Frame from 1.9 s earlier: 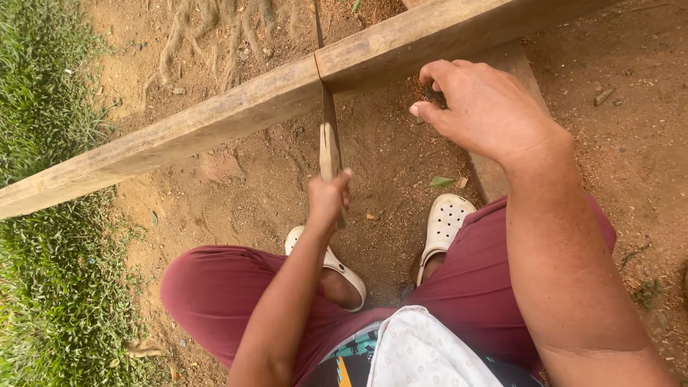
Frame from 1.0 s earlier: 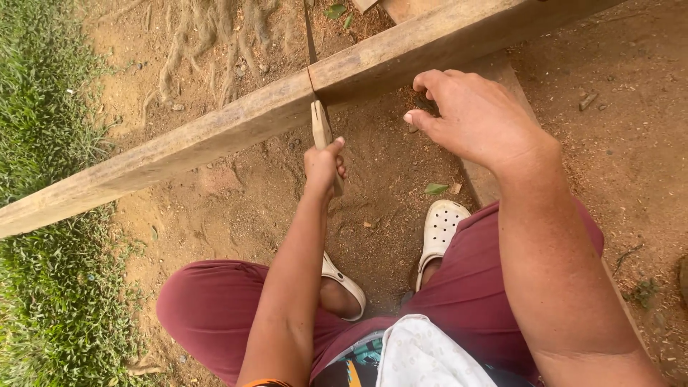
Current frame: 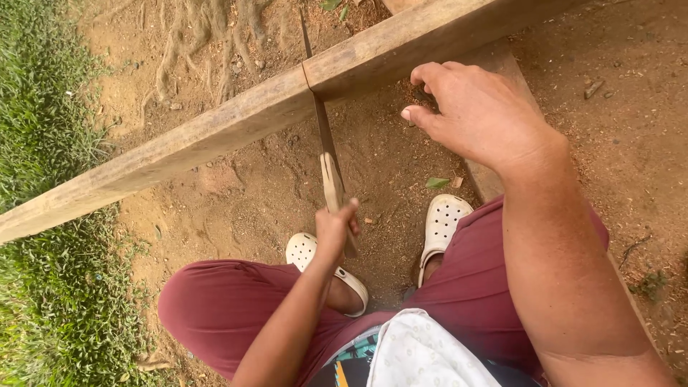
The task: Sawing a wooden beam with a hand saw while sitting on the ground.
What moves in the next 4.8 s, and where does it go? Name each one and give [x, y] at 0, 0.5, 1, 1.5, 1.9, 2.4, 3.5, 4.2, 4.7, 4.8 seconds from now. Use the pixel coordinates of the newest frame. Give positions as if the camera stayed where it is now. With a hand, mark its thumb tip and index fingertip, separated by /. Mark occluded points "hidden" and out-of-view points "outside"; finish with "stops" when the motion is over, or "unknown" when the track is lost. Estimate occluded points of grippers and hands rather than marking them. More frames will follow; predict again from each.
hand saw with wooden handle: [329, 163] [316, 110] [336, 207] [327, 157] [324, 139] [333, 173] [330, 173] [325, 164] [318, 127] [314, 121]
left hand: [357, 204]/[353, 214] [343, 139]/[343, 152] [360, 249]/[357, 261] [352, 197]/[350, 204] [352, 172]/[350, 181] [358, 211]/[355, 219] [354, 215]/[353, 223] [351, 205]/[350, 212] [342, 163]/[343, 167] [339, 154]/[339, 160]
right hand: [410, 114]/[424, 77] [404, 121]/[419, 80] [401, 121]/[413, 83] [403, 116]/[418, 78] [401, 121]/[415, 83] [401, 122]/[413, 84] [395, 130]/[409, 91] [400, 130]/[412, 92] stops

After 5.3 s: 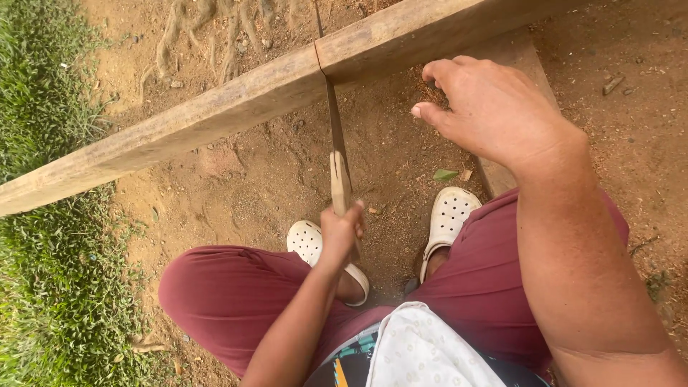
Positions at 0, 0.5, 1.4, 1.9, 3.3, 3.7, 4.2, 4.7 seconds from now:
hand saw with wooden handle: [339, 162] [342, 175] [342, 192] [333, 139] [325, 110] [341, 193] [335, 137] [330, 112]
left hand: [361, 205]/[359, 208] [365, 217]/[361, 228] [366, 235]/[362, 246] [360, 182]/[361, 183] [349, 149]/[347, 154] [364, 237]/[360, 249] [360, 181]/[358, 189] [352, 154]/[353, 158]

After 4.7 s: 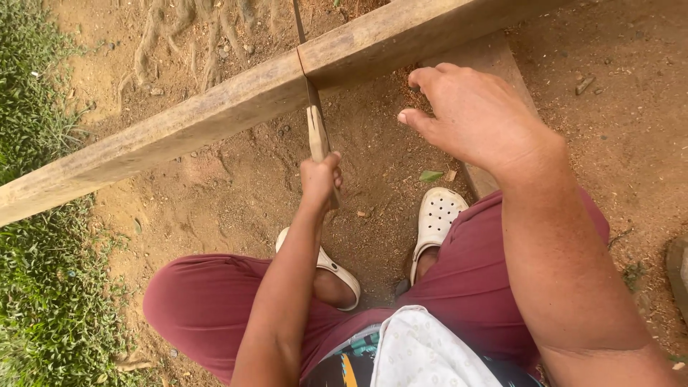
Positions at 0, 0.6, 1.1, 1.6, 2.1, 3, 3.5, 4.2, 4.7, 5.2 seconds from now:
hand saw with wooden handle: [315, 116] [323, 164] [308, 117] [293, 119] [303, 119] [291, 132] [302, 153] [297, 109] [351, 214] [318, 182]
left hand: [339, 157]/[340, 161] [348, 209]/[345, 215] [330, 146]/[333, 158] [298, 167]/[315, 176] [185, 146]/[206, 143] [150, 160]/[172, 151] [136, 172]/[155, 160] [165, 155]/[183, 149] [157, 182]/[177, 170] [146, 183]/[162, 170]
right hand: [404, 118]/[419, 77] [402, 120]/[416, 77] [343, 156]/[357, 130] [307, 145]/[311, 161] [309, 159]/[321, 162] [302, 169]/[315, 172] [315, 193]/[324, 194] [306, 153]/[315, 152] [365, 276]/[372, 278] [331, 232]/[340, 229]

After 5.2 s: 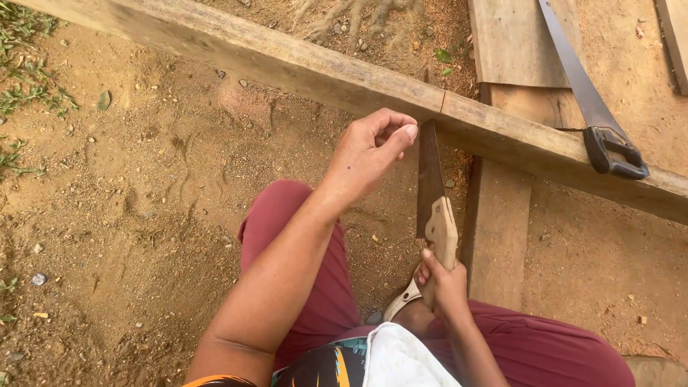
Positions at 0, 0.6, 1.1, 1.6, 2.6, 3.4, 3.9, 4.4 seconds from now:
hand saw with wooden handle: [436, 206] [435, 201] [437, 155] [439, 217] [435, 183] [437, 129] [440, 244] [435, 191]
left hand: [413, 131]/[415, 128] [421, 126]/[421, 122] [416, 124]/[414, 120] [430, 130]/[430, 126] [424, 127]/[424, 121] [413, 118]/[412, 114] [439, 130]/[436, 127] [414, 126]/[412, 121]
right hand: [425, 252]/[427, 254] [420, 246]/[423, 249] [421, 189]/[424, 194] [430, 264]/[433, 267] [424, 222]/[426, 228] [425, 160]/[426, 165] [431, 295]/[432, 300] [423, 231]/[426, 233]

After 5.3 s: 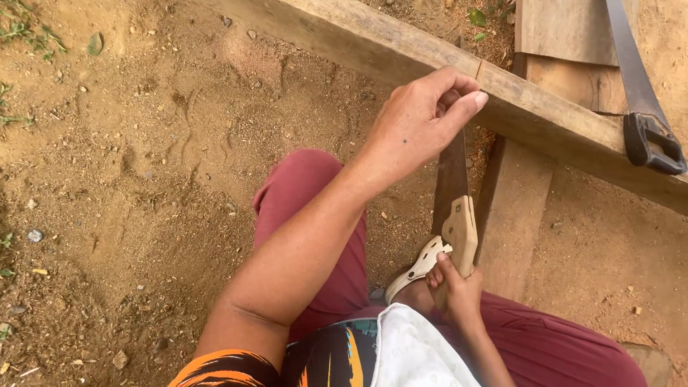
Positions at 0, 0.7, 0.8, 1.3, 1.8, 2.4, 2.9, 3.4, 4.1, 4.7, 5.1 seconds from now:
hand saw with wooden handle: [456, 205] [454, 223] [454, 217] [464, 140] [462, 148] [456, 182] [457, 175] [470, 141] [461, 156] [452, 197] [474, 107]
left hand: [480, 101]/[475, 93] [475, 102]/[472, 95] [479, 106]/[473, 102] [473, 101]/[466, 95] [480, 104]/[473, 97] [488, 107]/[479, 102] [488, 103]/[479, 96] [488, 101]/[481, 94] [491, 103]/[482, 94] [480, 107]/[474, 97] [463, 100]/[458, 93]
right hand: [440, 252]/[441, 255] [440, 273]/[442, 275] [442, 269]/[443, 272] [445, 179]/[446, 177] [445, 186]/[446, 188] [439, 227]/[441, 226] [439, 220]/[442, 222] [446, 167]/[447, 169] [442, 190]/[444, 193] [439, 244]/[441, 246] [454, 138]/[453, 141]

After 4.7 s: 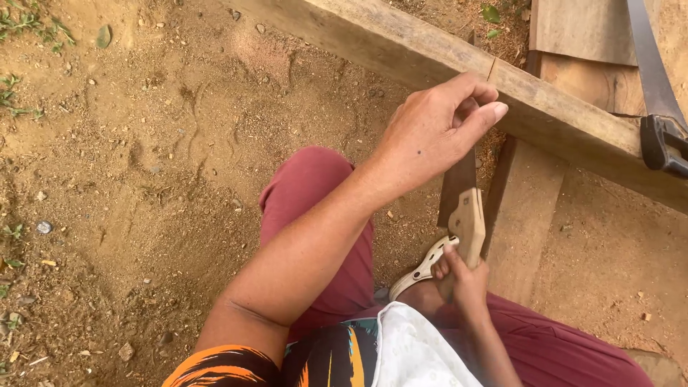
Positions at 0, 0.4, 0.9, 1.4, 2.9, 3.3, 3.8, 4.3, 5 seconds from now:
hand saw with wooden handle: [462, 199] [488, 108] [473, 170] [463, 224] [462, 206] [483, 142] [463, 223] [474, 164] [485, 129]
left hand: [499, 110]/[492, 98] [481, 102]/[475, 94] [496, 105]/[485, 96] [497, 110]/[492, 97] [489, 105]/[487, 97] [494, 99]/[493, 95] [506, 109]/[501, 101] [495, 102]/[489, 100] [491, 94]/[486, 92]
right hand: [447, 247]/[449, 248] [466, 138]/[465, 142] [455, 211]/[457, 213] [449, 278]/[450, 277] [444, 258]/[446, 259] [463, 174]/[465, 174] [448, 275]/[450, 274] [454, 205]/[456, 206] [459, 156]/[460, 155]

